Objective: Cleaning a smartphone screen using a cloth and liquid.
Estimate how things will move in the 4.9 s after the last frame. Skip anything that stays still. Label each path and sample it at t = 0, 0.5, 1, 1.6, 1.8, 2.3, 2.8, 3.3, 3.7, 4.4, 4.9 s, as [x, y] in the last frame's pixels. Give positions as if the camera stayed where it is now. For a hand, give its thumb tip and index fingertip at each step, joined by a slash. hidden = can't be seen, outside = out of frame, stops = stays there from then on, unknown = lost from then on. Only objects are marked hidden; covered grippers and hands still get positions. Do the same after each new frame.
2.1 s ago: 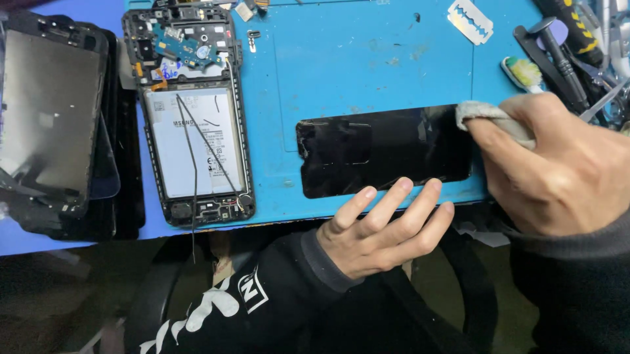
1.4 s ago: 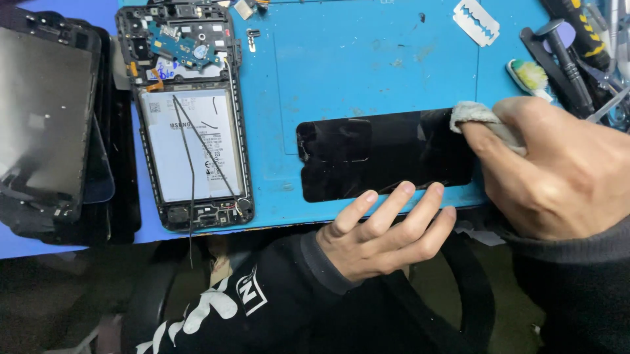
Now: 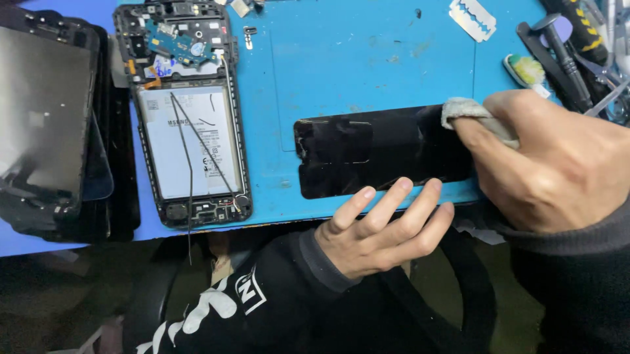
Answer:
small grey-white cleaning cloth: [472, 115] [480, 114] [456, 130] [494, 115] [498, 121] [482, 111] [489, 120] [495, 140] [482, 165] [473, 167] [461, 152]
right hand: [487, 139]/[463, 117] [491, 140]/[469, 115] [470, 148]/[456, 133] [502, 145]/[479, 119] [509, 147]/[479, 116] [503, 143]/[472, 110] [499, 147]/[473, 117] [498, 160]/[475, 129] [489, 190]/[468, 161] [485, 185]/[463, 162] [482, 182]/[453, 159]

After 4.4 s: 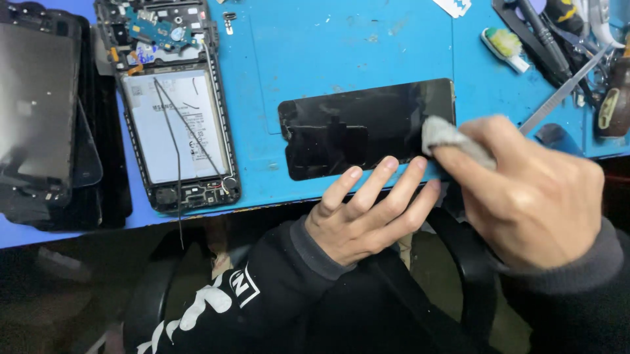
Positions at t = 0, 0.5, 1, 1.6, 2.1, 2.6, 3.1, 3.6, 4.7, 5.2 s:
small grey-white cleaning cloth: [450, 137] [437, 122] [456, 121] [445, 110] [453, 112] [455, 125] [463, 113] [446, 115] [439, 128] [451, 131]
right hand: [463, 154]/[440, 132] [461, 151]/[431, 130] [481, 150]/[444, 122] [486, 143]/[435, 115] [487, 145]/[438, 115] [483, 149]/[435, 118] [497, 155]/[446, 118] [485, 147]/[434, 117] [468, 155]/[426, 127] [477, 160]/[430, 129]

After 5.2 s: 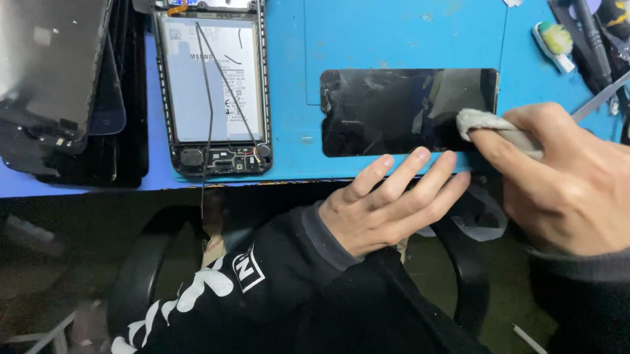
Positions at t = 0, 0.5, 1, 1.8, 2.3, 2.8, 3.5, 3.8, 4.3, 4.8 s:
small grey-white cleaning cloth: [490, 125] [491, 127] [496, 103] [491, 101] [479, 119] [475, 114] [477, 123] [479, 117] [486, 127] [502, 116]
right hand: [512, 157]/[470, 120] [509, 158]/[476, 127] [509, 138]/[482, 116] [502, 148]/[465, 117] [505, 154]/[465, 123] [499, 151]/[462, 119] [502, 155]/[460, 121] [505, 155]/[463, 122] [504, 159]/[464, 124] [508, 162]/[476, 129]

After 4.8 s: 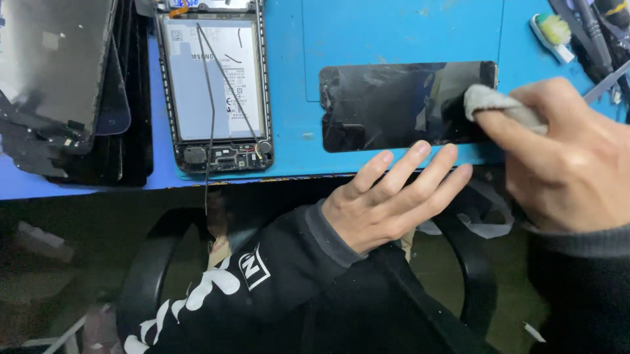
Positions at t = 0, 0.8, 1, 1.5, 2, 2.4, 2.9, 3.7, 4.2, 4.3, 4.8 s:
small grey-white cleaning cloth: [494, 102] [469, 105] [494, 103] [499, 123] [476, 142] [451, 132] [477, 117] [451, 136] [439, 151] [434, 123] [447, 127]
left hand: [426, 190]/[453, 168] [425, 193]/[454, 174] [423, 195]/[453, 173] [384, 216]/[412, 193] [369, 188]/[390, 172] [371, 190]/[396, 177] [359, 195]/[379, 171] [349, 191]/[359, 188] [349, 201]/[360, 193] [351, 210]/[363, 198] [358, 200]/[354, 197]
right hand: [502, 148]/[469, 115] [486, 150]/[459, 114] [493, 141]/[464, 116] [505, 173]/[472, 133] [490, 175]/[455, 148] [478, 173]/[442, 140] [478, 149]/[449, 127] [461, 168]/[425, 150] [464, 191]/[425, 154] [459, 180]/[427, 144] [459, 171]/[433, 138]

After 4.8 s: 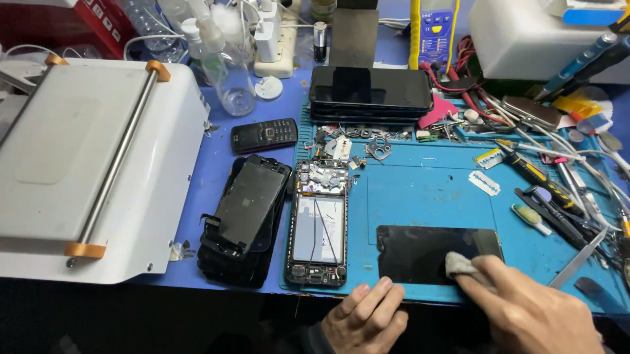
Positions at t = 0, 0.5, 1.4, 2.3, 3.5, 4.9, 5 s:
small grey-white cleaning cloth: [463, 265] [440, 282] [453, 272] [419, 282] [410, 275] [418, 266] [410, 283]
left hand: [402, 317]/[399, 315] [400, 318]/[403, 314] [392, 317]/[394, 320] [391, 317]/[393, 326] [392, 320]/[398, 324] [398, 324]/[394, 323] [391, 323]/[392, 322]
right hand: [480, 301]/[454, 274] [473, 313]/[445, 289] [468, 300]/[442, 279] [458, 308]/[426, 287] [452, 305]/[417, 277] [442, 293]/[420, 279] [435, 303]/[413, 287]

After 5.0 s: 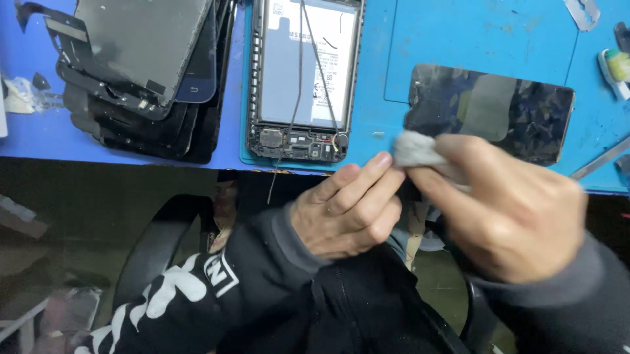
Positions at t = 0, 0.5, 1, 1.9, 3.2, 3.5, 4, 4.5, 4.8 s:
small grey-white cleaning cloth: [421, 152] [419, 148] [434, 123] [461, 128] [478, 132] [498, 109] [506, 131] [487, 110] [524, 110]
left hand: [381, 200]/[384, 201] [378, 198]/[388, 199] [380, 196]/[393, 192] [403, 205]/[410, 192] [409, 200]/[418, 192] [409, 201]/[422, 193] [413, 200]/[425, 194] [443, 202]/[475, 175] [448, 196]/[488, 167]
right hand: [450, 182]/[426, 159] [449, 168]/[427, 150] [473, 161]/[437, 132] [485, 167]/[446, 135] [486, 163]/[461, 137] [501, 155]/[476, 125] [521, 166]/[484, 132] [502, 142]/[483, 112] [518, 154]/[502, 111]

